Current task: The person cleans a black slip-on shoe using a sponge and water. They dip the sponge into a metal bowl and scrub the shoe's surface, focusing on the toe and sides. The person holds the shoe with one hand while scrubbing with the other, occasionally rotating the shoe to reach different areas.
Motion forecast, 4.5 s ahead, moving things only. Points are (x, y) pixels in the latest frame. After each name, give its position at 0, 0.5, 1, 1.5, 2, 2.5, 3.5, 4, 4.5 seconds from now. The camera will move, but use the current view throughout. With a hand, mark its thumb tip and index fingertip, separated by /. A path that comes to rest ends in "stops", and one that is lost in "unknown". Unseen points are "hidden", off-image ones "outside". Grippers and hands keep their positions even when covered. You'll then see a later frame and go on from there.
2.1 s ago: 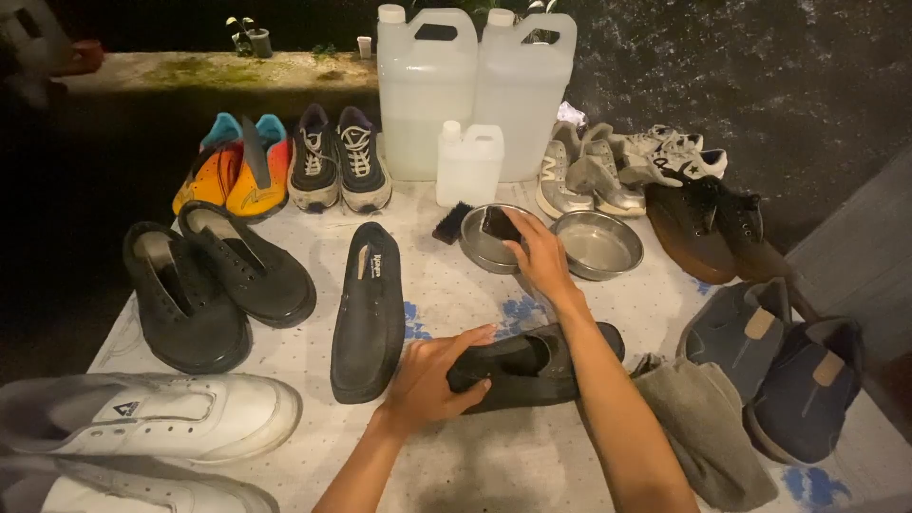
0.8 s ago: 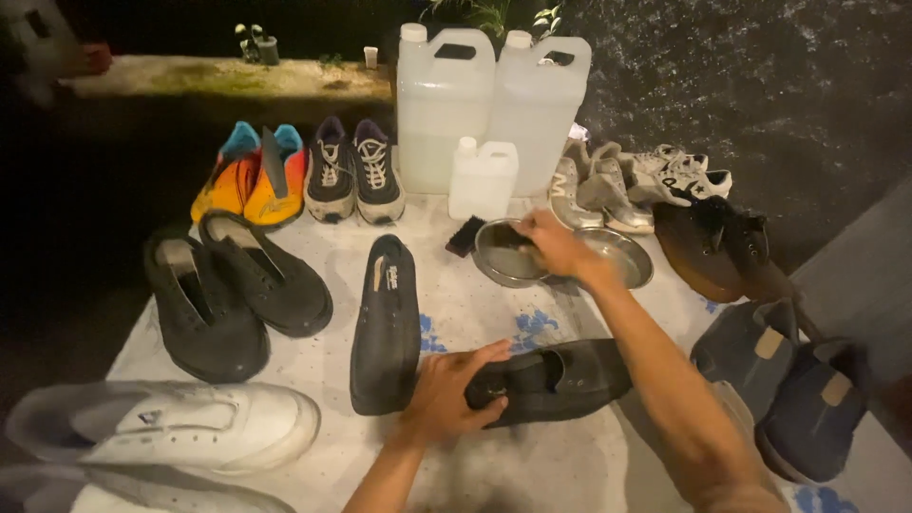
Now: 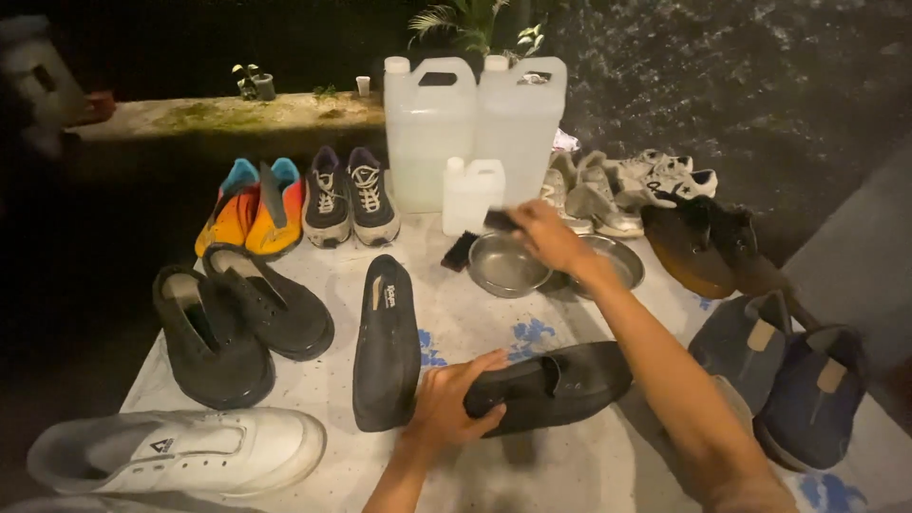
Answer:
small black scrubbing brush: (502, 221) (509, 229) (550, 210) (598, 255) (595, 264) (605, 239) stops
right hand: (515, 237)/(504, 210) (519, 241)/(505, 220) (557, 226)/(549, 199) (605, 268)/(595, 243) (604, 276)/(595, 253) (603, 255)/(613, 228) stops

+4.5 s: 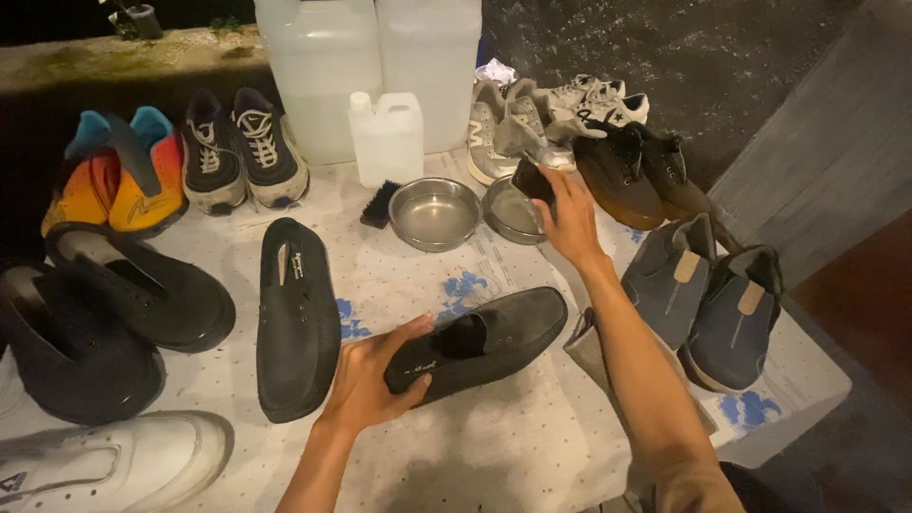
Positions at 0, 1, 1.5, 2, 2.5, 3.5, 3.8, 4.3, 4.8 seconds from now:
black slip-on shoe: (479, 345) (479, 344) (479, 343) (478, 343) (480, 343) (466, 343) (470, 351) (463, 340) (462, 336)
small black scrubbing brush: (533, 181) (526, 189) (526, 188) (525, 188) (525, 175) (539, 136) (529, 166) (545, 137) (534, 178)
left hand: (428, 371)/(427, 317) (427, 371)/(428, 313) (428, 372)/(428, 314) (430, 372)/(429, 314) (434, 375)/(428, 318) (431, 360)/(421, 300) (429, 360)/(419, 304) (422, 344)/(412, 305) (415, 333)/(402, 294)
right hand: (533, 196)/(540, 165) (531, 204)/(533, 171) (530, 204)/(532, 171) (530, 205)/(532, 171) (532, 193)/(531, 160) (559, 157)/(538, 133) (549, 183)/(518, 160) (549, 159)/(534, 129) (552, 192)/(524, 172)

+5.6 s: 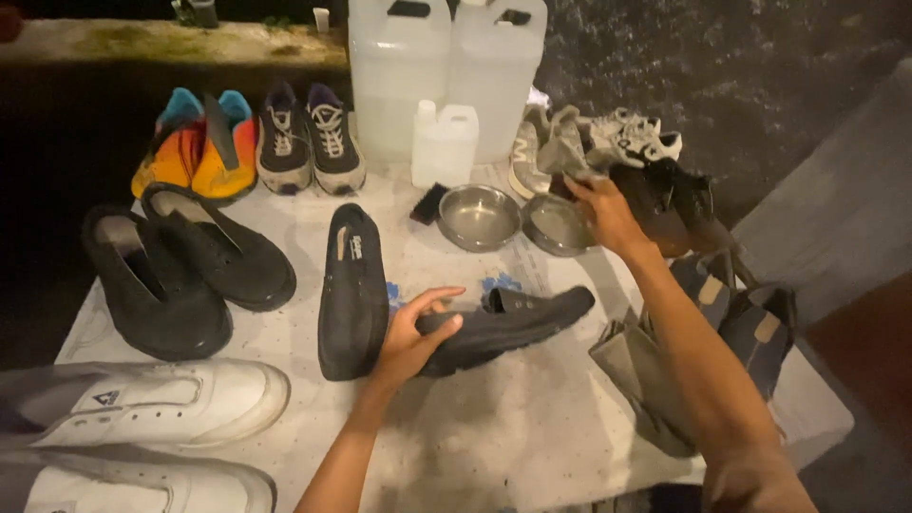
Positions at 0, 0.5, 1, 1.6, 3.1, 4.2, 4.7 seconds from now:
small black scrubbing brush: (567, 187) (568, 201) (568, 201) (568, 208) (592, 194) (572, 198) (574, 189)
left hand: (460, 318)/(461, 291) (459, 314)/(462, 286) (457, 312)/(463, 285) (454, 314)/(449, 272) (473, 326)/(469, 284) stops
right hand: (579, 204)/(560, 181) (589, 226)/(568, 193) (591, 228)/(566, 188) (588, 238)/(572, 194) (598, 196)/(611, 175) (588, 221)/(571, 184) (596, 221)/(572, 173)

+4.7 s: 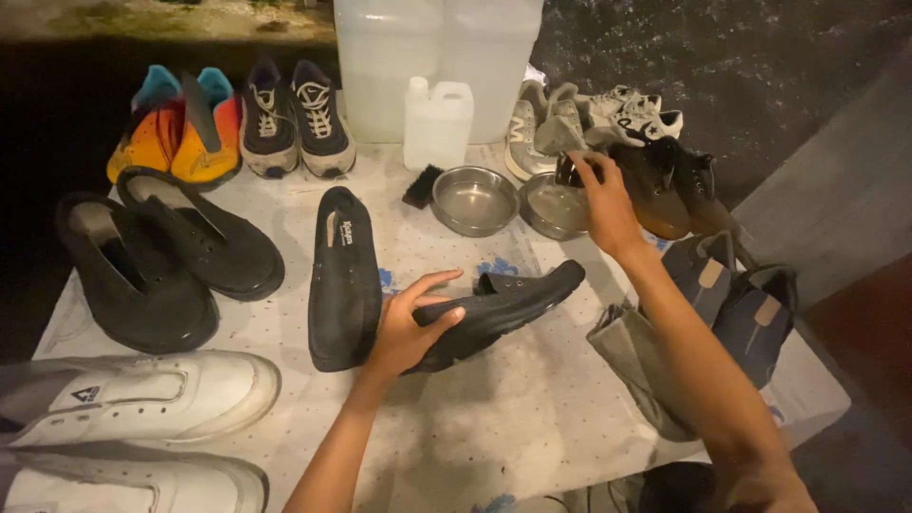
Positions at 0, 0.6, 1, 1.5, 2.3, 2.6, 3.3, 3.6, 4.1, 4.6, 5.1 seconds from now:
small black scrubbing brush: (573, 170) (573, 175) (573, 176) (545, 237) (495, 335) (510, 326) (502, 333) (514, 335) (527, 320) (530, 322) (547, 307)
right hand: (595, 203)/(571, 153) (588, 210)/(572, 164) (590, 216)/(571, 165) (566, 256)/(542, 222) (466, 373)/(474, 334) (493, 348)/(504, 308) (470, 356)/(480, 313) (486, 346)/(499, 303) (507, 340)/(522, 297) (513, 344)/(522, 303) (531, 327)/(550, 284)

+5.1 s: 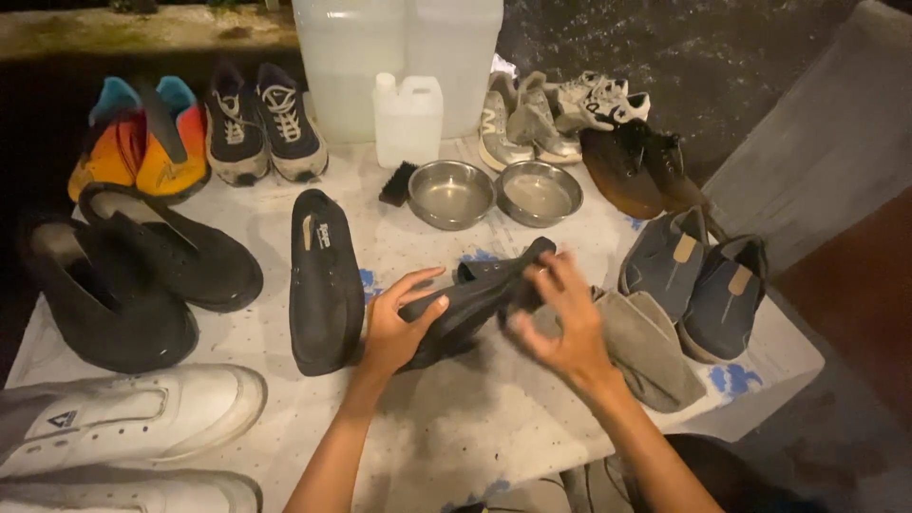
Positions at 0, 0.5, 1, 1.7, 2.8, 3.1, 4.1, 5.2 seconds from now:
small black scrubbing brush: (526, 292) (554, 268) (562, 260) (571, 253) (565, 259) (555, 273) (442, 363) (467, 361)
right hand: (512, 313)/(527, 268) (540, 282)/(549, 246) (547, 276)/(556, 240) (556, 270)/(558, 239) (550, 274)/(554, 242) (529, 303)/(537, 263) (415, 402)/(423, 355) (432, 383)/(458, 346)

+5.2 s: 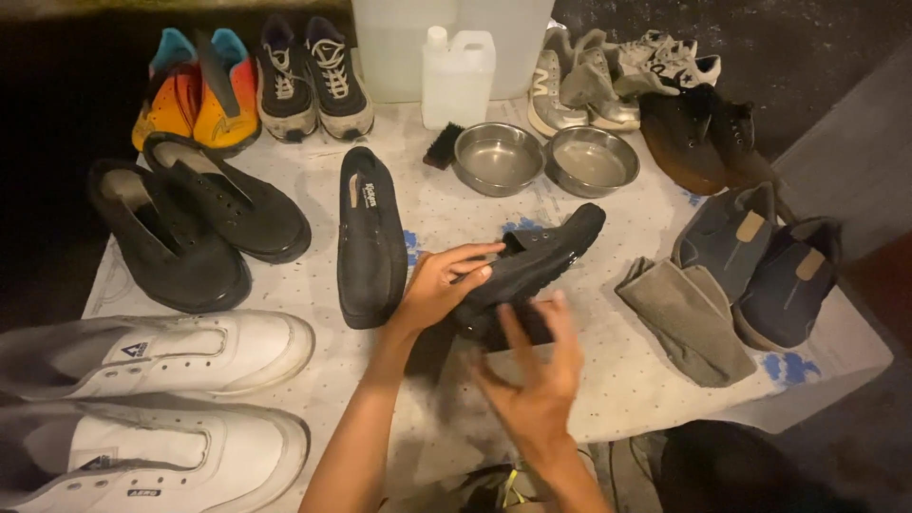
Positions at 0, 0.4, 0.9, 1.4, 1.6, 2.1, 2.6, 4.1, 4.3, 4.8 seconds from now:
small black scrubbing brush: (513, 326) (526, 323) (493, 339) (548, 298) (523, 319) (552, 291) (504, 323) (544, 302) (580, 272) (530, 307)
right hand: (476, 346)/(506, 311) (488, 339)/(518, 308) (464, 376)/(522, 301) (523, 315)/(550, 277) (497, 345)/(511, 303) (529, 311)/(548, 268) (483, 368)/(542, 285) (523, 323)/(542, 278) (562, 289)/(587, 251) (510, 331)/(523, 286)

